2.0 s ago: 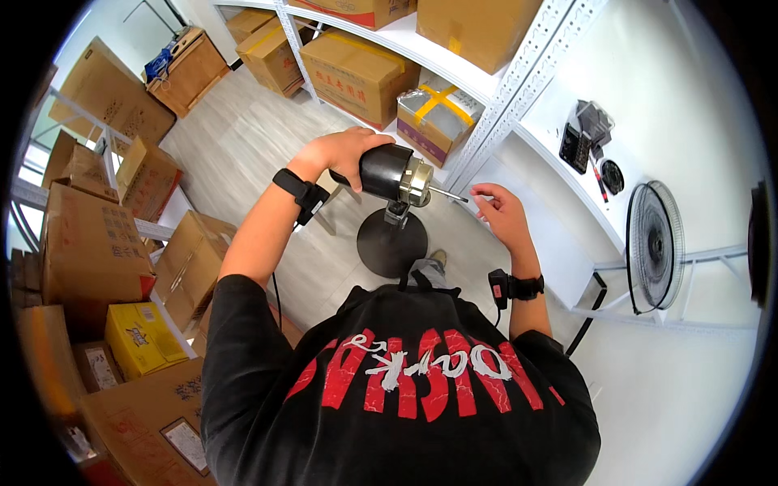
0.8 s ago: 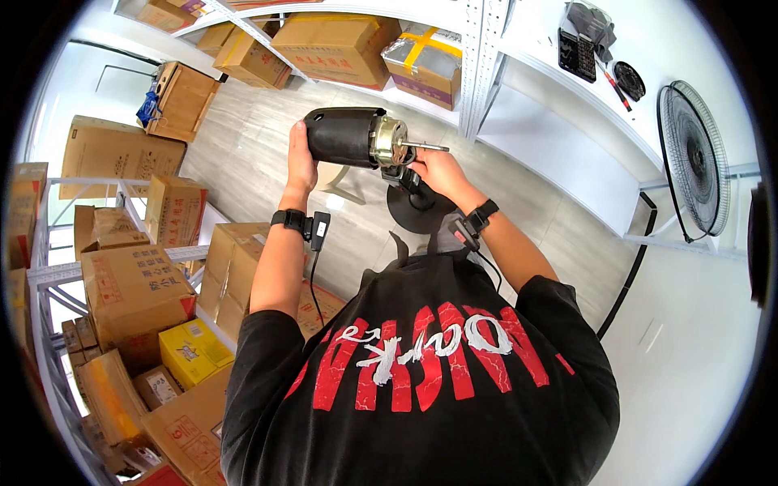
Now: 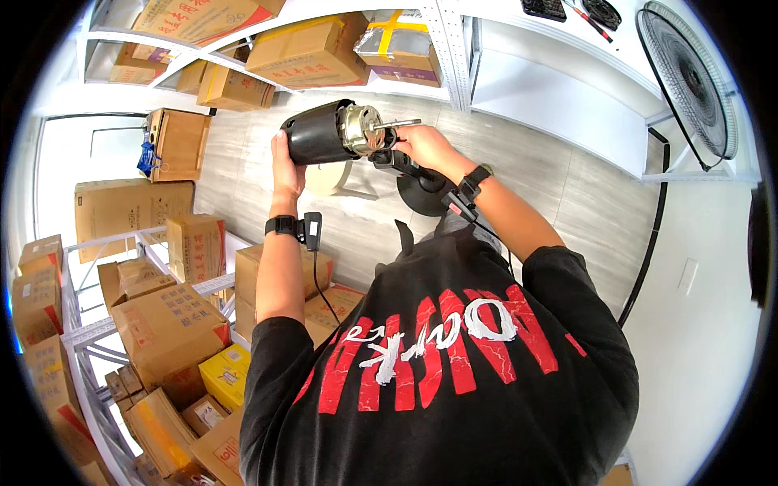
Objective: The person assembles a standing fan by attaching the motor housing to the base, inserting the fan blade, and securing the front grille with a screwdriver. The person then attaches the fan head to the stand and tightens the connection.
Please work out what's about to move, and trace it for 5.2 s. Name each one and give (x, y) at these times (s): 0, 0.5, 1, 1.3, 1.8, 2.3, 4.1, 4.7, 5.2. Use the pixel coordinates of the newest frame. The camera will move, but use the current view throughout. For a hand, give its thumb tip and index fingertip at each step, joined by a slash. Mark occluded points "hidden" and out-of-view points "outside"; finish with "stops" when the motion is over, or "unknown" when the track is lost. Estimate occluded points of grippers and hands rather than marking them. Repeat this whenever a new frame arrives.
black plastic motor cover: (317, 134) (311, 132) (317, 122) (325, 117) (328, 112) (329, 112) (345, 117) (344, 122) (338, 120)
black fan stand with metal motor: (395, 162) (388, 161) (385, 159) (386, 161) (389, 156) (360, 173) (362, 171) stops
left hand: (276, 132)/(292, 126) (271, 131)/(279, 125) (277, 120)/(285, 112) (281, 114)/(299, 108) (287, 111)/(303, 102) (287, 110)/(300, 100) (303, 114)/(323, 106) (303, 118)/(319, 109) (299, 112)/(317, 108)
right hand: (392, 149)/(397, 141) (403, 142)/(402, 135) (415, 135)/(418, 131) (419, 131)/(423, 131) (446, 105)/(441, 98) (365, 127)/(370, 94) (376, 127)/(370, 97) (378, 128)/(372, 97) (373, 132)/(365, 102)

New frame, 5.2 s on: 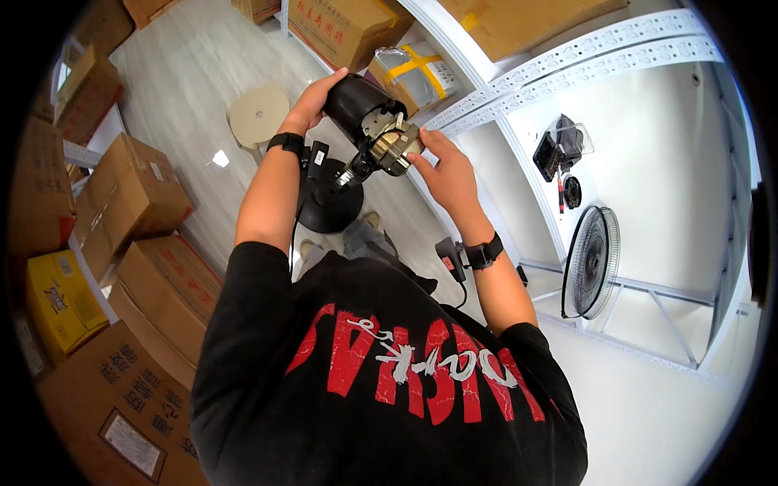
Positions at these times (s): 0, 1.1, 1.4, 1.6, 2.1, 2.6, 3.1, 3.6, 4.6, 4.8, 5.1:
black plastic motor cover: (359, 107) (335, 104) (348, 104) (363, 110) (369, 123) (375, 123) (375, 126) (378, 132) (366, 130) (364, 129) (361, 117)
left hand: (344, 70)/(351, 81) (310, 68)/(321, 76) (327, 63)/(334, 68) (349, 64)/(355, 65) (357, 80)/(357, 75) (369, 84)/(364, 76) (369, 91)/(363, 78) (365, 102)/(359, 82) (347, 105)/(347, 83) (343, 105)/(344, 83) (342, 85)/(341, 72)
right hand: (411, 157)/(422, 130) (405, 158)/(416, 130) (404, 157)/(417, 128) (405, 157)/(418, 128) (406, 159)/(426, 130) (407, 160)/(425, 135) (404, 164)/(424, 135) (402, 179)/(429, 131) (399, 175)/(419, 139) stops

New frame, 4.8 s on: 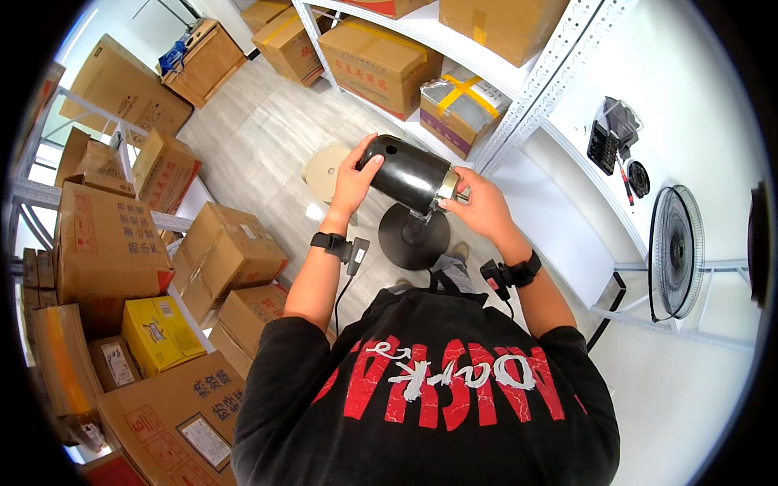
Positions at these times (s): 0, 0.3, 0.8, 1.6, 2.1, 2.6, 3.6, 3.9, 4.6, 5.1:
black plastic motor cover: (405, 173) (401, 162) (399, 156) (407, 153) (399, 147) (401, 143) (409, 141) stops
left hand: (379, 157)/(377, 136) (374, 139)/(372, 127) (374, 128)/(383, 123) (384, 125)/(386, 116) (376, 118)/(377, 108) (380, 115)/(379, 100) (397, 138)/(380, 114) (397, 140)/(375, 118) (378, 148)/(380, 146) (424, 182)/(424, 175)
right hand: (444, 206)/(456, 169) (444, 202)/(458, 168) (444, 197)/(459, 166) (446, 193)/(464, 162) (446, 193)/(463, 162) (446, 193)/(465, 163) (447, 194)/(466, 166) (448, 194)/(467, 167) (395, 155)/(401, 104) (385, 136)/(412, 103)

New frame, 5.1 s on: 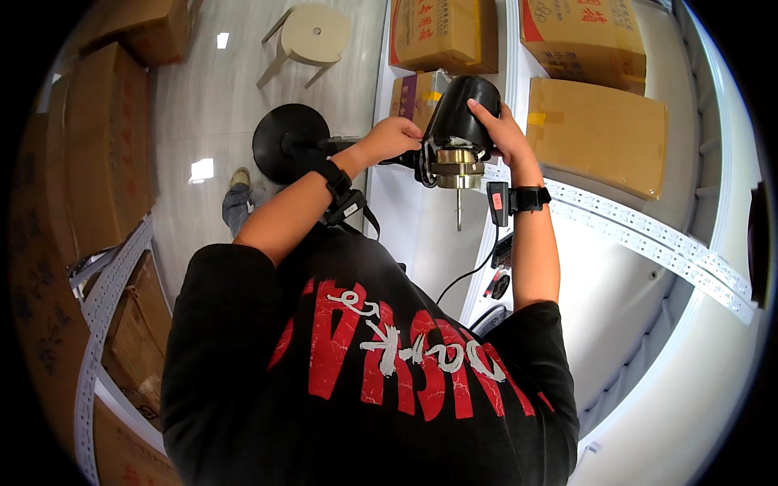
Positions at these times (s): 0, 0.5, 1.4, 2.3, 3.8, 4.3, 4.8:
black plastic motor cover: (463, 117) (456, 121) (442, 132) (449, 167) (449, 126) (455, 158) (453, 154)
black fan stand with metal motor: (379, 152) (373, 150) (384, 155) (393, 157) (423, 161) (406, 164) (403, 162)
left hand: (419, 145)/(421, 139) (416, 169)/(414, 150) (417, 125)/(412, 80) (453, 148)/(452, 119) (447, 128)/(458, 79) (447, 156)/(470, 117) (452, 144)/(468, 113)
right hand: (470, 99)/(490, 102) (454, 122)/(476, 97) (477, 188)/(488, 177) (452, 213)/(448, 222) (449, 220)/(444, 229) (449, 220)/(444, 225) (451, 217)/(445, 222)

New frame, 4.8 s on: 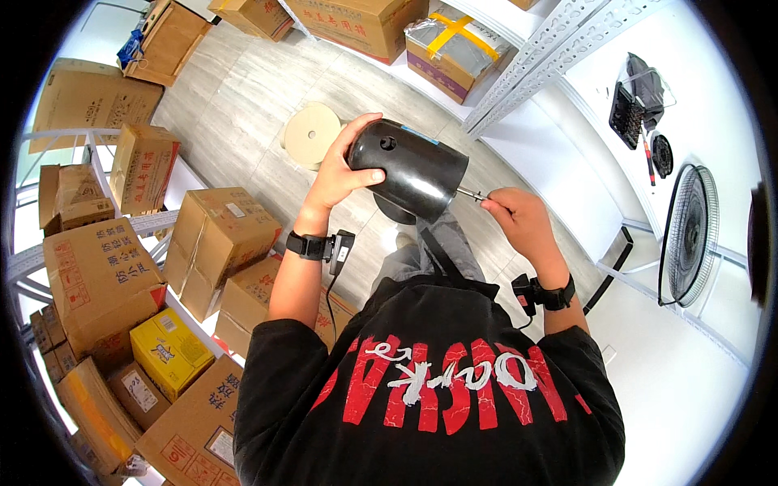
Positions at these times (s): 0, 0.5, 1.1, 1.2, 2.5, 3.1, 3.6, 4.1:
black plastic motor cover: (408, 168) (407, 163) (409, 175) (408, 176) (409, 182) (417, 185) (416, 180) (405, 181)
black fan stand with metal motor: (401, 207) (400, 205) (400, 216) (401, 216) (390, 216) (383, 220) stops
left hand: (386, 176)/(379, 116) (381, 164)/(383, 109) (391, 194)/(376, 126) (391, 194)/(375, 126) (394, 181)/(374, 129) (401, 191)/(383, 138) (394, 170)/(378, 133) (389, 174)/(380, 139)
right hand: (483, 205)/(492, 206) (481, 205)/(490, 206) (488, 201)/(497, 205) (487, 199)/(497, 204) (398, 153)/(400, 147) (391, 169)/(401, 151) (396, 164)/(395, 135) (430, 214)/(428, 146)

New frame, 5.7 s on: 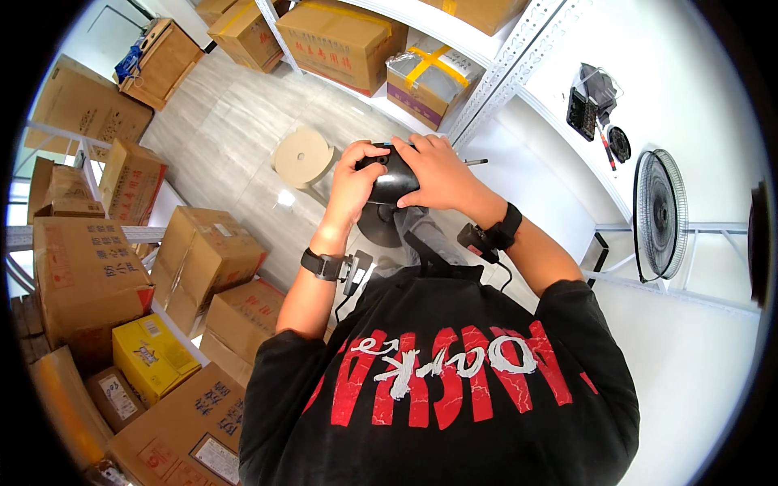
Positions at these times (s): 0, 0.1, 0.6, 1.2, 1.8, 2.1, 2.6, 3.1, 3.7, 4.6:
black plastic motor cover: (395, 174) (394, 177) (398, 165) (398, 156) (378, 157) (383, 153) (355, 156) (373, 167) (384, 162) (392, 147)
black fan stand with metal motor: (384, 214) (387, 216) (398, 208) (425, 206) (429, 197) (438, 193) (428, 183) (438, 185) (443, 184) (438, 189)
left hand: (382, 170)/(386, 154) (381, 172)/(385, 154) (387, 168)/(372, 134) (380, 157)/(372, 119) (356, 157)/(347, 135) (359, 149)/(351, 123) (323, 138)/(325, 140) (352, 139)/(328, 154) (373, 166)/(341, 175) (381, 153)/(349, 148)
right hand: (403, 203)/(396, 139) (405, 205)/(395, 143) (421, 198)/(410, 136) (503, 167)/(501, 162) (453, 199)/(452, 188) (477, 195)/(473, 186) (544, 183)/(537, 177) (545, 169)/(537, 161) (414, 128)/(394, 134) (425, 144)/(406, 131)

